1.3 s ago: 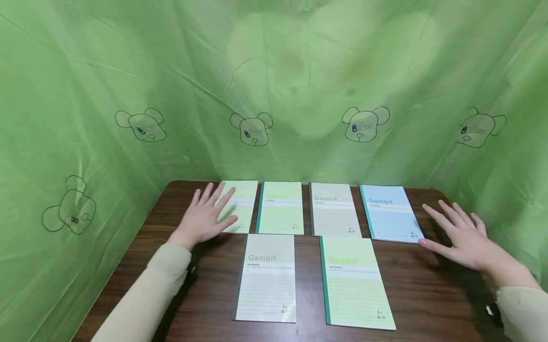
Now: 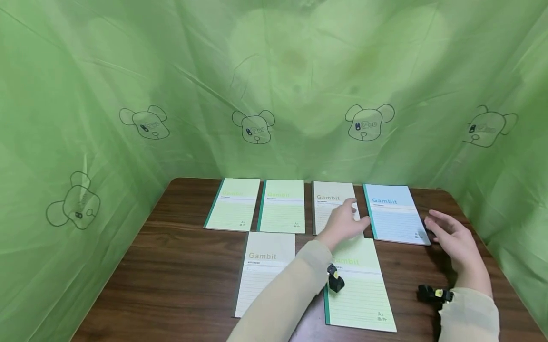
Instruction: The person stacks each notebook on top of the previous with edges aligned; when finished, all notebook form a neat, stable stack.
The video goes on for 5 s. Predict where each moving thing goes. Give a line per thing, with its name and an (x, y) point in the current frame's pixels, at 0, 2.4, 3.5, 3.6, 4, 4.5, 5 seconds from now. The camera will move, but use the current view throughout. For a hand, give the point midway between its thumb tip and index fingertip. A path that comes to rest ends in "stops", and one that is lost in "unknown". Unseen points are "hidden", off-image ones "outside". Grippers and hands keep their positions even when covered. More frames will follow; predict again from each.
blue notebook: (396, 214) (399, 213) (345, 203) (343, 204) (340, 206) stops
left hand: (363, 208) (374, 221) (321, 212) (320, 212) (316, 216) stops
right hand: (429, 217) (425, 227) (367, 214) (365, 214) (362, 215) (361, 219) (361, 220)

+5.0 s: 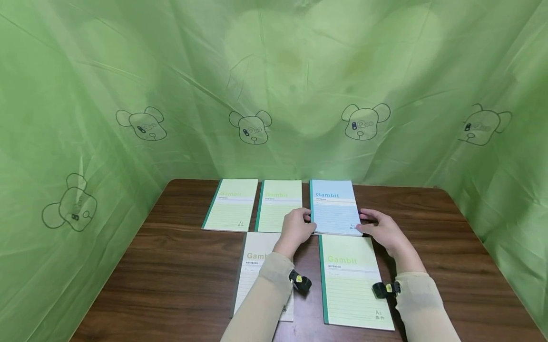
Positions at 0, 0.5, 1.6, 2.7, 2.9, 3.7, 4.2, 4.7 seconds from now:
light green notebook: (354, 280) (354, 280) (354, 280) (354, 280) (354, 280) (354, 279) (354, 276) (348, 267)
left hand: (311, 219) (311, 221) (314, 219) (307, 245) (311, 253) (324, 264) (324, 254) (318, 248)
right hand: (358, 220) (358, 220) (362, 217) (386, 254) (384, 260) (378, 266) (380, 263) (377, 259)

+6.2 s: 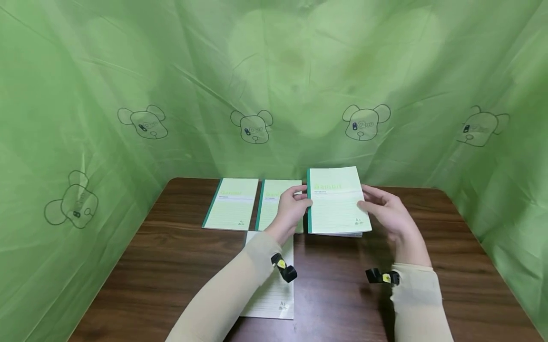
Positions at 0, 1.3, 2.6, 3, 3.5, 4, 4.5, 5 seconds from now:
left hand: (310, 195) (312, 192) (312, 199) (311, 199) (312, 201) (312, 201) (311, 201) (301, 204)
right hand: (361, 194) (359, 198) (357, 206) (358, 207) (356, 210) (356, 209) (355, 206) (353, 202)

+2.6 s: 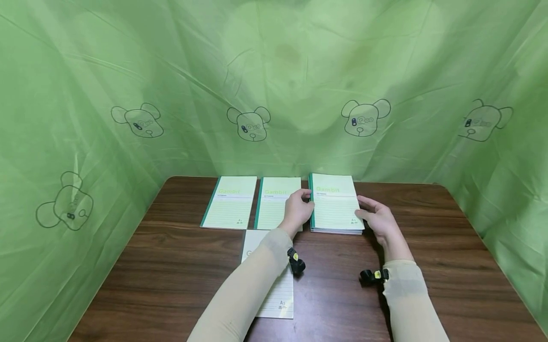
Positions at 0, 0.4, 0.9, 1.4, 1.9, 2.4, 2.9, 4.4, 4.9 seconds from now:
light green notebook: (336, 201) (337, 201) (340, 202) (342, 204) (325, 213) stops
gray notebook: (277, 294) (277, 294) (277, 294) (277, 294) (277, 294) (277, 294) (277, 294) (251, 276) (251, 274)
left hand: (311, 197) (310, 197) (311, 199) (311, 199) (310, 199) (300, 202) (262, 211) (244, 253) (242, 252)
right hand: (356, 204) (357, 205) (356, 207) (356, 207) (355, 204) (352, 199) (320, 218) (290, 252) (293, 254)

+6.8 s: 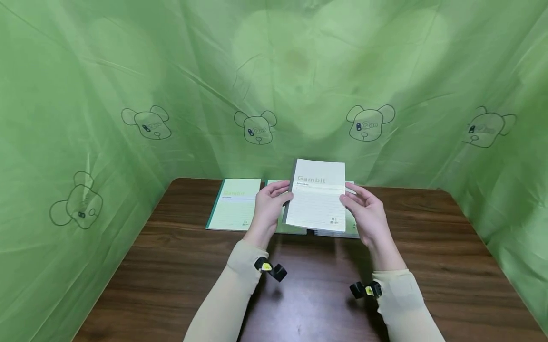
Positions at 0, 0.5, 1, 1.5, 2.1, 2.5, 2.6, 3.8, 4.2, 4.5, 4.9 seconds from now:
gray notebook: (317, 194) (326, 188) (338, 193) (340, 201) stops
left hand: (290, 189) (299, 186) (311, 194) (315, 202) (313, 207) (314, 208) (314, 208) (314, 208) (315, 208) (315, 207) (304, 198)
right hand: (343, 191) (350, 188) (360, 192) (360, 200) (359, 205) (360, 208) (360, 208) (360, 208) (360, 207) (359, 206) (360, 198)

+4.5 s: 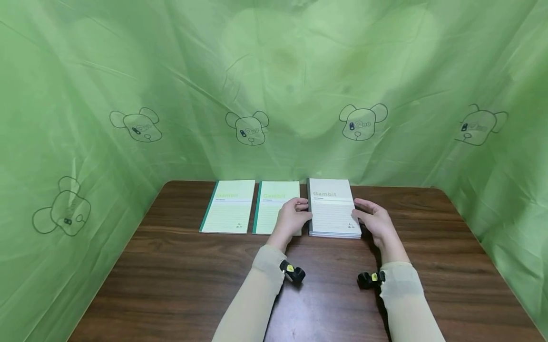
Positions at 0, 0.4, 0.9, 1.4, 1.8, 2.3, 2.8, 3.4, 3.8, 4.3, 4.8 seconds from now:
light green notebook: (274, 205) (274, 205) (274, 205) (274, 205) (274, 207) (273, 207) (265, 209) (271, 209) (273, 209) (271, 199) (275, 192)
left hand: (309, 207) (298, 199) (263, 193) (251, 196) (258, 204) (261, 207) (249, 205) (255, 209) (257, 209) (251, 199) (255, 192)
right hand: (354, 206) (355, 198) (324, 198) (302, 203) (297, 207) (294, 207) (293, 208) (292, 209) (294, 208) (296, 203) (301, 196)

